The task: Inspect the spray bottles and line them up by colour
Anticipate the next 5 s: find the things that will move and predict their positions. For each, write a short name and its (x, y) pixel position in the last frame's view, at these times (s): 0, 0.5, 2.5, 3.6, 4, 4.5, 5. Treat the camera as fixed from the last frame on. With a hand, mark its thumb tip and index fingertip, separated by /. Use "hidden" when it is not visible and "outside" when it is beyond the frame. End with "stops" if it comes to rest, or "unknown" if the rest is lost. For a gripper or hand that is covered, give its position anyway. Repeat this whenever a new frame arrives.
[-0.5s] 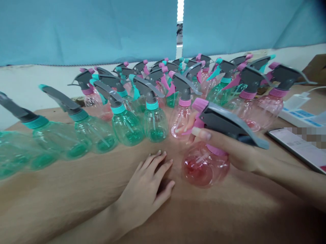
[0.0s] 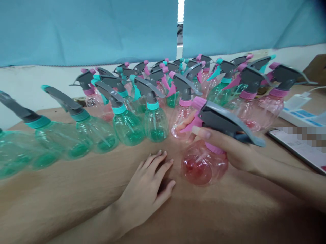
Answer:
pink spray bottle with grey head: (209, 152) (209, 151) hidden (207, 156) (227, 144) (216, 117) (212, 108)
left hand: (171, 181)/(173, 163) (170, 180)/(173, 163) (172, 180)/(174, 163) (171, 180)/(172, 164) (171, 179)/(174, 164) (197, 173)/(201, 159) (203, 167)/(207, 155)

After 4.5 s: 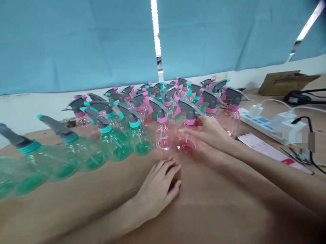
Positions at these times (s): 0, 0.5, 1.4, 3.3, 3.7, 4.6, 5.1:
pink spray bottle with grey head: (188, 131) (187, 123) stops
pink spray bottle with grey head: (209, 114) (209, 114) (209, 114) (152, 195) (155, 171) (156, 169) (157, 168)
left hand: (178, 182)/(182, 168) (183, 176)/(187, 164) unknown
right hand: (182, 130)/(195, 129) (180, 121)/(191, 121) (217, 123)/(220, 121) (112, 197)/(125, 179) (143, 151)/(153, 157) unknown

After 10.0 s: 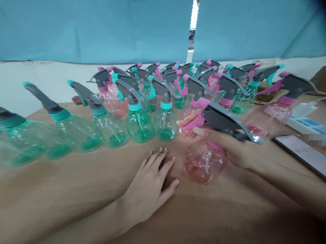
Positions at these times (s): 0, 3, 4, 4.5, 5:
right hand: (194, 131)/(186, 133) (194, 130)/(190, 140) (191, 131)/(193, 139) unknown

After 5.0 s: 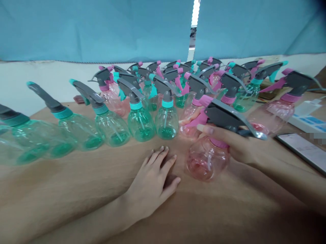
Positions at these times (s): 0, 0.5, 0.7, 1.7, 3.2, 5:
pink spray bottle with grey head: (211, 148) (213, 148) (211, 148) (270, 149) (251, 105) (251, 107)
pink spray bottle with grey head: (279, 110) (279, 110) (279, 110) (279, 110) (279, 110) outside
left hand: (177, 178)/(176, 159) (176, 178)/(175, 158) (176, 177)/(175, 158) (196, 176)/(196, 160) (241, 158)/(253, 153) (245, 158)/(255, 145)
right hand: (196, 127)/(192, 136) (194, 125)/(190, 130) (195, 130)/(199, 137) (278, 152)/(270, 146) (250, 101)/(256, 101) outside

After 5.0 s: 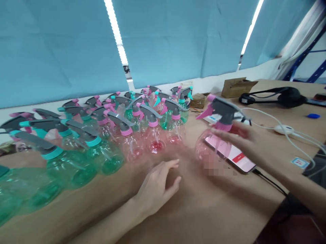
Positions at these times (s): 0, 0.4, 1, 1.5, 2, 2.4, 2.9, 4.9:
pink spray bottle with grey head: (217, 138) (158, 189) (120, 217) (133, 188) (135, 187) (137, 186) hidden hidden
left hand: (176, 178)/(179, 164) (165, 212)/(150, 171) outside/(122, 195) (121, 224)/(120, 192) (121, 221)/(122, 194) stops
right hand: (215, 132)/(212, 128) (148, 192)/(153, 184) (93, 212)/(89, 218) (125, 172)/(132, 172) unknown

